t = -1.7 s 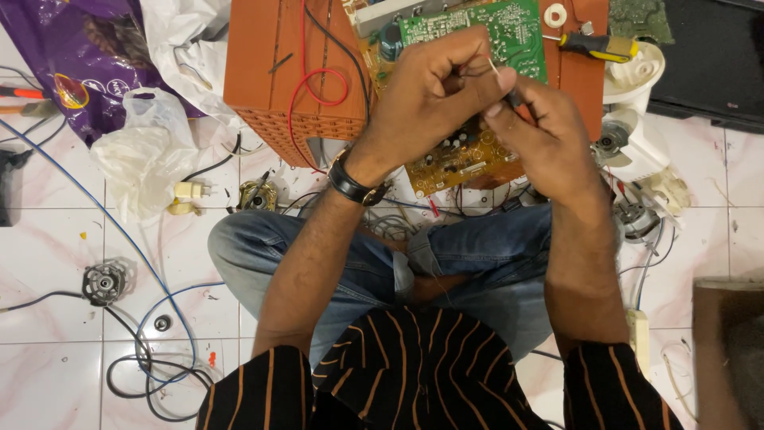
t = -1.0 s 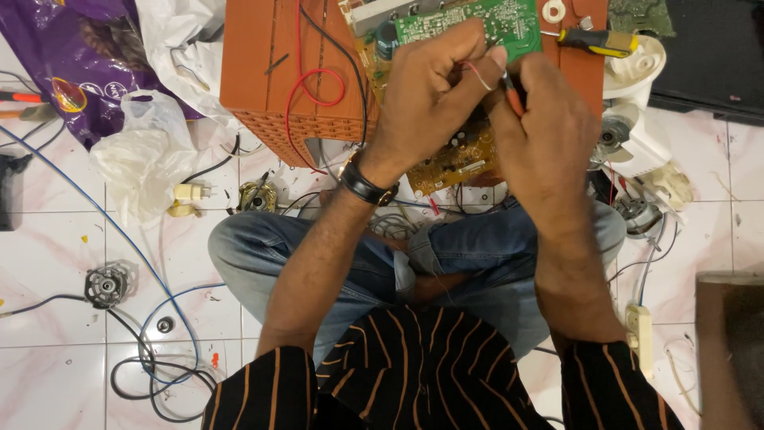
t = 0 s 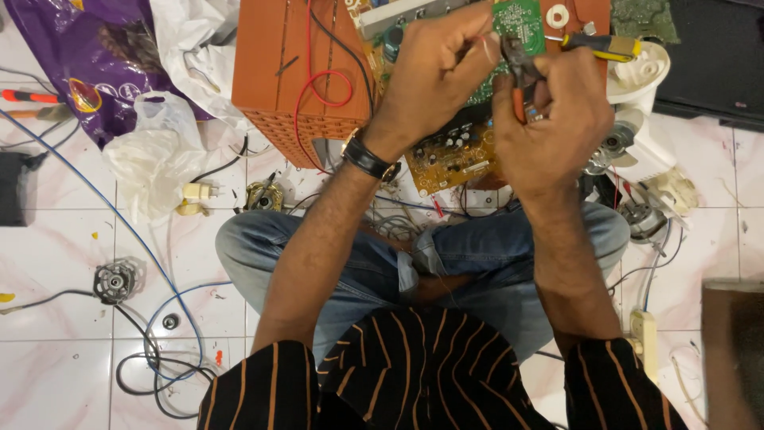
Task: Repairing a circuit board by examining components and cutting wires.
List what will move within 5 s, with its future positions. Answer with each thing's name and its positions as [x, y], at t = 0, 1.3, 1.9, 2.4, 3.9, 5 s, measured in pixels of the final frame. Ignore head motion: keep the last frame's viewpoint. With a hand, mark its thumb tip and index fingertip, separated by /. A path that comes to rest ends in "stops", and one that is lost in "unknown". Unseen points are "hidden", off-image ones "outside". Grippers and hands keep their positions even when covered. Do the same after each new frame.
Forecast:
orange-handled wire cutters: [522, 79] [598, 67] [552, 103] [565, 96] [519, 111] [521, 106]
short thin wire: [486, 45] outside [509, 85] [518, 87] [510, 68] [514, 91]
left hand: [494, 39]/[481, 42] outside [513, 69]/[521, 50] [509, 91]/[515, 69] [500, 74]/[497, 67] [501, 88]/[498, 73]
right hand: [512, 81]/[528, 82] [556, 75]/[596, 59] [529, 107]/[521, 109] [531, 107]/[533, 104] [495, 112]/[504, 101] [501, 108]/[496, 101]

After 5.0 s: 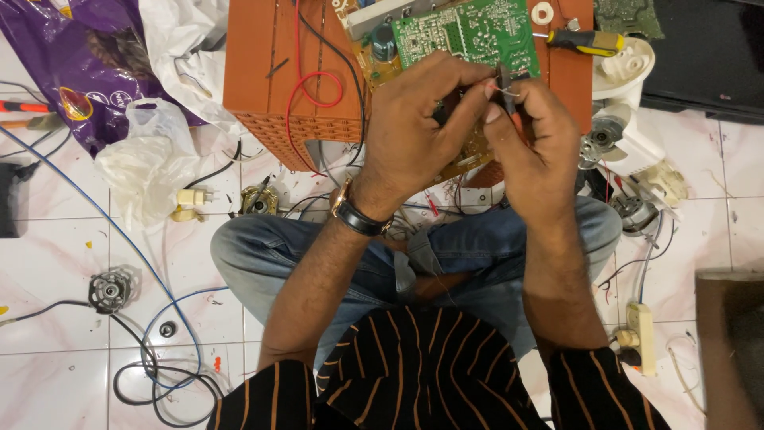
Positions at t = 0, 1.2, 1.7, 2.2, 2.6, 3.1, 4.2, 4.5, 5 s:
orange-handled wire cutters: [511, 104] [517, 96] [505, 117] [506, 116] [498, 117] stops
short thin wire: [503, 90] [488, 88] [485, 79] [486, 79] [480, 79] [474, 75] [466, 63] [467, 71] [467, 101]
left hand: [490, 86]/[486, 72] [477, 78]/[475, 69] [472, 83]/[479, 68] [472, 90]/[478, 70] [470, 92]/[473, 79] [471, 88]/[469, 75] [471, 87]/[462, 77] [490, 101]/[459, 90] [485, 91]/[441, 103]
right hand: [490, 106]/[486, 100] [497, 100]/[492, 105] [484, 106]/[504, 101] [487, 106]/[502, 105] [478, 109]/[496, 100] [478, 107]/[495, 106] [472, 107]/[486, 105] [473, 115]/[480, 109] [472, 117]/[482, 107]

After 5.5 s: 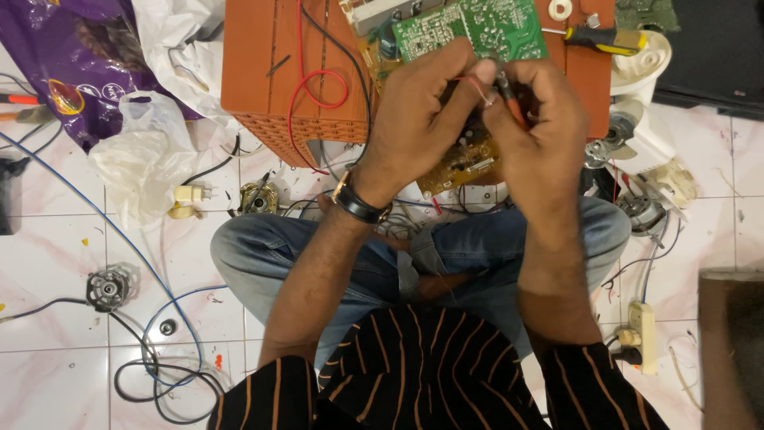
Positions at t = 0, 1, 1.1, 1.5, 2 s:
orange-handled wire cutters: [511, 100] [500, 83] [500, 80] [496, 76] [500, 83]
short thin wire: [475, 84] [488, 41] [486, 37] [483, 26] [476, 39]
left hand: [487, 74]/[461, 85] [480, 44]/[502, 36] [476, 41]/[500, 32] [474, 27]/[489, 32] [476, 43]/[492, 19]
right hand: [488, 94]/[499, 81] [488, 85]/[506, 69] [488, 82]/[504, 62] [487, 73]/[504, 53] [481, 81]/[500, 72]

